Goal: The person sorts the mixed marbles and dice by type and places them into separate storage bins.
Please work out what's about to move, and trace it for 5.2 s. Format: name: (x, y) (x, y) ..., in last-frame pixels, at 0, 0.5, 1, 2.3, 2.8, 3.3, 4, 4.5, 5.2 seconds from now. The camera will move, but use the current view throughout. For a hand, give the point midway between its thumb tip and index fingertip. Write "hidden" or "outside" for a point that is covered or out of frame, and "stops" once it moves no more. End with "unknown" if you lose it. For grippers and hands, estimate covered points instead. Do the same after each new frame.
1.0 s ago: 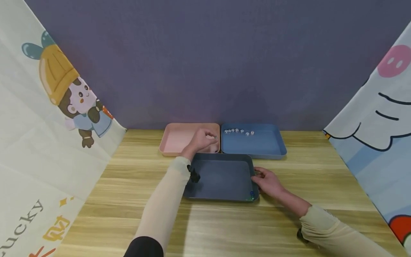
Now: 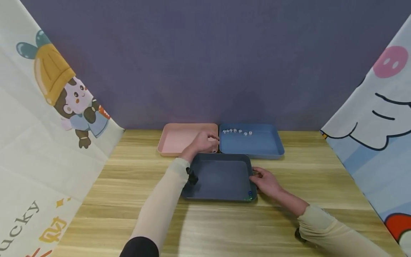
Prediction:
blue glass marble: (250, 193) (250, 193) (250, 193) (250, 192) (241, 180) (226, 158) (214, 144) (215, 141) (215, 140)
left hand: (221, 141) (233, 154) (246, 183) (249, 197) (243, 183) (228, 160) (216, 147) (217, 143) (218, 142)

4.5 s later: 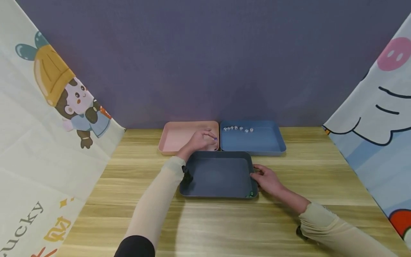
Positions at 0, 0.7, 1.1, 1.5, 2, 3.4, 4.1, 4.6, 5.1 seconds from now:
blue glass marble: (215, 139) (215, 138) (214, 149) stops
green glass marble: (252, 193) (252, 193) (252, 193) (252, 193) (252, 193) (251, 189) (248, 171) (248, 172) (239, 170)
left hand: (218, 141) (218, 140) (219, 138) (226, 140) (243, 172) (251, 190) (249, 178) (249, 178) (242, 174)

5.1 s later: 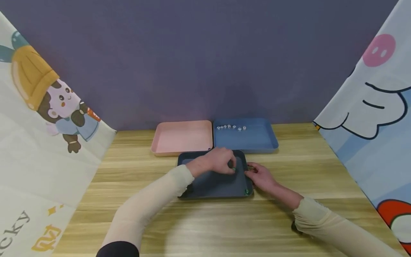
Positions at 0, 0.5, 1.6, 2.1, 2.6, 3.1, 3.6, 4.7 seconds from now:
green glass marble: (234, 169) (222, 157) (201, 145) (203, 144) (202, 146) (172, 148) stops
green glass marble: (247, 191) (247, 191) (247, 191) (247, 191) (247, 191) (247, 191) (247, 191) (240, 202)
left hand: (237, 172) (226, 159) (208, 143) (211, 142) (211, 142) (225, 164) (237, 198) (236, 202)
right hand: (248, 169) (248, 169) (246, 176) (246, 176) (246, 176) (245, 180) stops

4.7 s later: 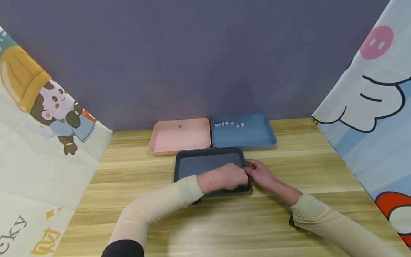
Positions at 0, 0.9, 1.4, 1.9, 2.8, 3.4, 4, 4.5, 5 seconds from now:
green glass marble: (246, 185) (240, 176) (231, 174) (221, 158) (207, 133) (207, 132) (205, 147) stops
left hand: (241, 188) (236, 184) (233, 178) (223, 161) (210, 133) (209, 131) (214, 135) (233, 158) (244, 187)

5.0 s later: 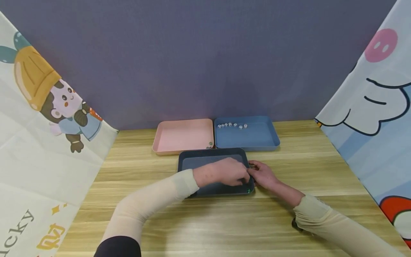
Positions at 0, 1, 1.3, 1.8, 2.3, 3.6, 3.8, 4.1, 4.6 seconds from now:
green glass marble: (249, 191) (247, 187) (242, 184) (231, 174) (217, 153) (210, 135) (211, 135) (211, 134) (207, 128)
left hand: (246, 187) (243, 191) (242, 190) (233, 177) (220, 156) (213, 136) stops

